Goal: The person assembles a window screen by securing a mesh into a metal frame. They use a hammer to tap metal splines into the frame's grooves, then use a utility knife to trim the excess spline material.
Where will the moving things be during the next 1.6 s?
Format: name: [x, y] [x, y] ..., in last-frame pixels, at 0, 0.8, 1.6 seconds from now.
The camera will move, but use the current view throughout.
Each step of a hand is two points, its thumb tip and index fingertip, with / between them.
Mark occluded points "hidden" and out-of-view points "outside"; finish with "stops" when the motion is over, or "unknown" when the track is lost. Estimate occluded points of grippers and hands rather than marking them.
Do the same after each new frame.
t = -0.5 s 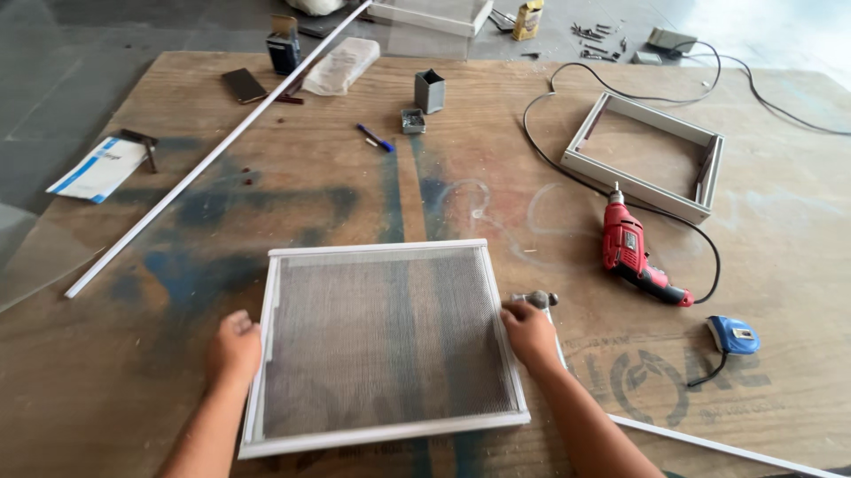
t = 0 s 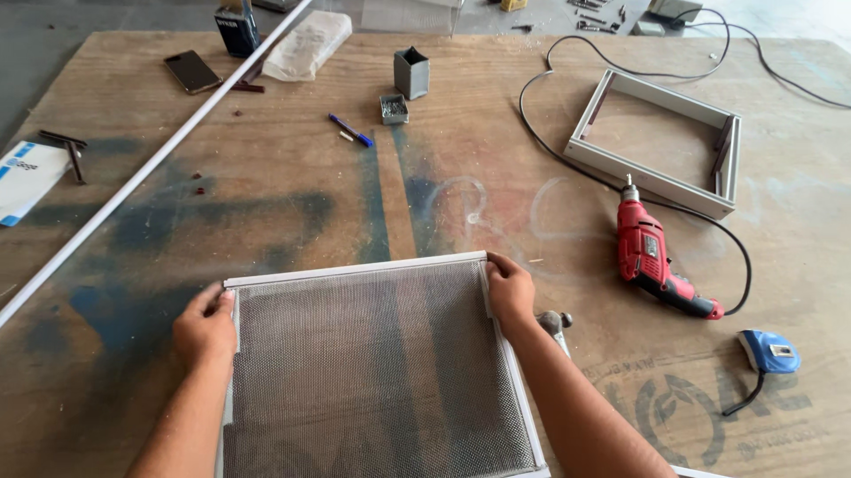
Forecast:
white-framed mesh window screen: [372, 378] [257, 316] [211, 477]
left hand: [231, 282]/[219, 272] [106, 131]/[102, 59] outside/[398, 461]
right hand: [490, 263]/[487, 253] [516, 248]/[496, 240] [506, 437]/[493, 418]

